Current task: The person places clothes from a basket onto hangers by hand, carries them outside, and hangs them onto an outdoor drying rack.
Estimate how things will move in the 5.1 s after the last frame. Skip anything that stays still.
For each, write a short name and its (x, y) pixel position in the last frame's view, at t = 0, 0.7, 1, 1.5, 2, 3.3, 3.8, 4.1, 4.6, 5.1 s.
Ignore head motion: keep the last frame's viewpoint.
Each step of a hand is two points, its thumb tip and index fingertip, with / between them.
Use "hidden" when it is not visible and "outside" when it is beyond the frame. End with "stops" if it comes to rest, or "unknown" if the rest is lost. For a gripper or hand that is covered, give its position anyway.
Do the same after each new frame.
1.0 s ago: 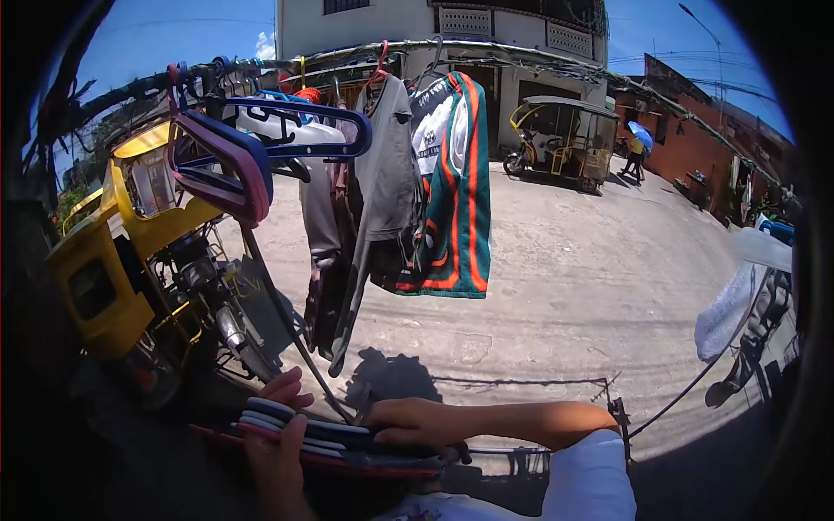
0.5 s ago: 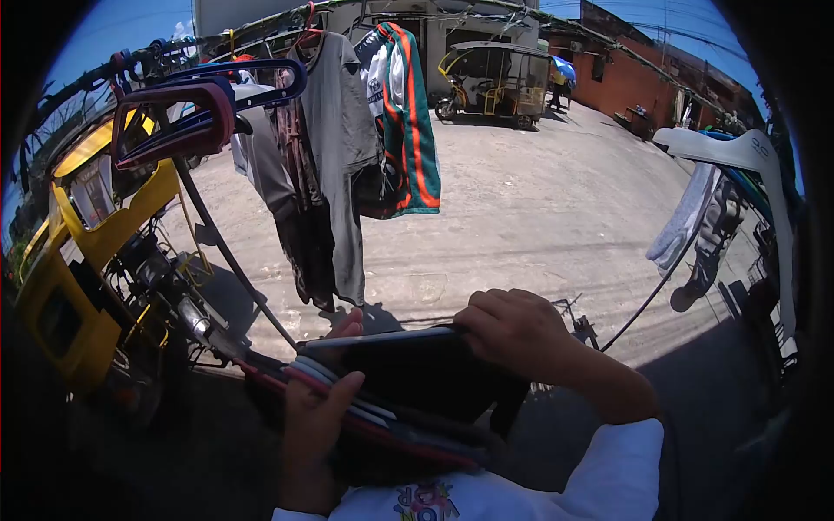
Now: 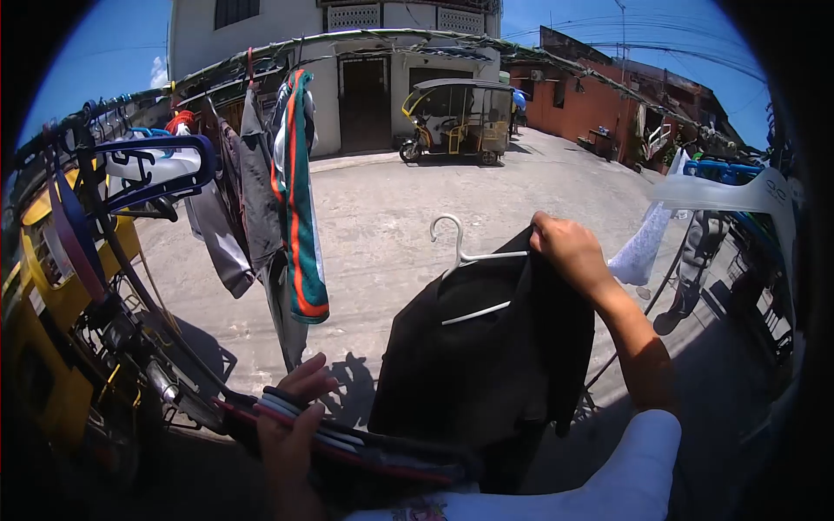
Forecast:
black shirt on white hanger: (485, 352) (390, 173) (385, 149) (354, 174) stops
gray-brown shirt on black hanger: hidden hidden hidden hidden (441, 461) (380, 174) stops
dark purple shirt on gray hanger: hidden hidden hidden hidden hidden hidden (406, 482) (451, 382) (497, 214) (437, 147)
bunch of dark clothes on hangers: (358, 456) (312, 401) (313, 395) (345, 508) outside (370, 443) outside outside (422, 410) (408, 371)
left hand: (323, 413)/(320, 375) (281, 387)/(270, 365) (278, 379)/(263, 358) (321, 490)/(296, 452) outside/(387, 491) (331, 423)/(310, 390) outside/(371, 486) outside/(371, 477) (389, 377)/(379, 338) (380, 340)/(370, 316)
right hand: (537, 232)/(543, 228) (388, 27)/(390, 29) (365, 70)/(374, 56) (397, 495)/(378, 479) (494, 442)/(485, 428) (363, 201)/(353, 182) (445, 505)/(432, 489) (538, 294)/(531, 278) (499, 40)/(497, 40) (430, 62)/(426, 56)

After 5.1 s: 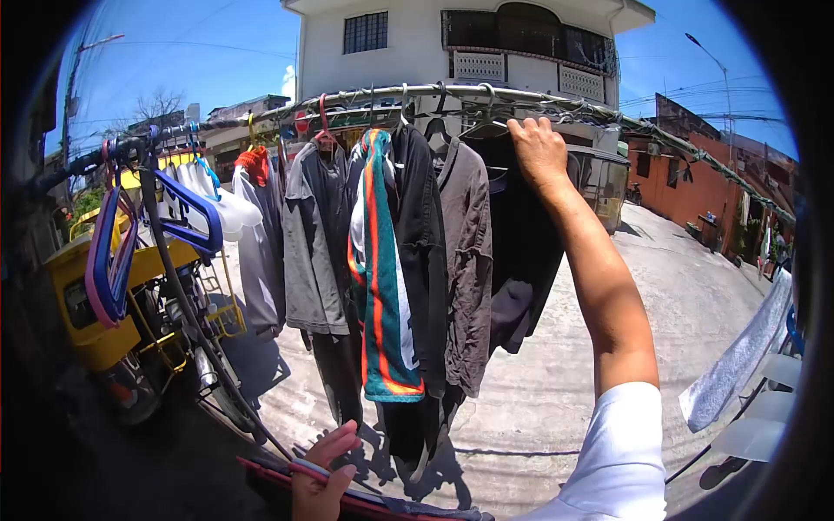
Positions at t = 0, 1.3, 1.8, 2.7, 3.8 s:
dark purple shirt on gray hanger: (521, 241) (498, 263) stops
gray printed T-shirt on pale hanger: hidden (553, 477) (601, 280) (561, 274) (561, 274)
dark garment on red hanger: hidden outside (405, 507) outside (613, 288)
left hand: (353, 465)/(353, 438) outside/(311, 506) (374, 465)/(374, 429) outside/(305, 514) (322, 510)/(324, 484)
right hand: (519, 133)/(515, 124) (667, 392)/(670, 376) (619, 133)/(618, 127) outside (657, 171)/(666, 176)

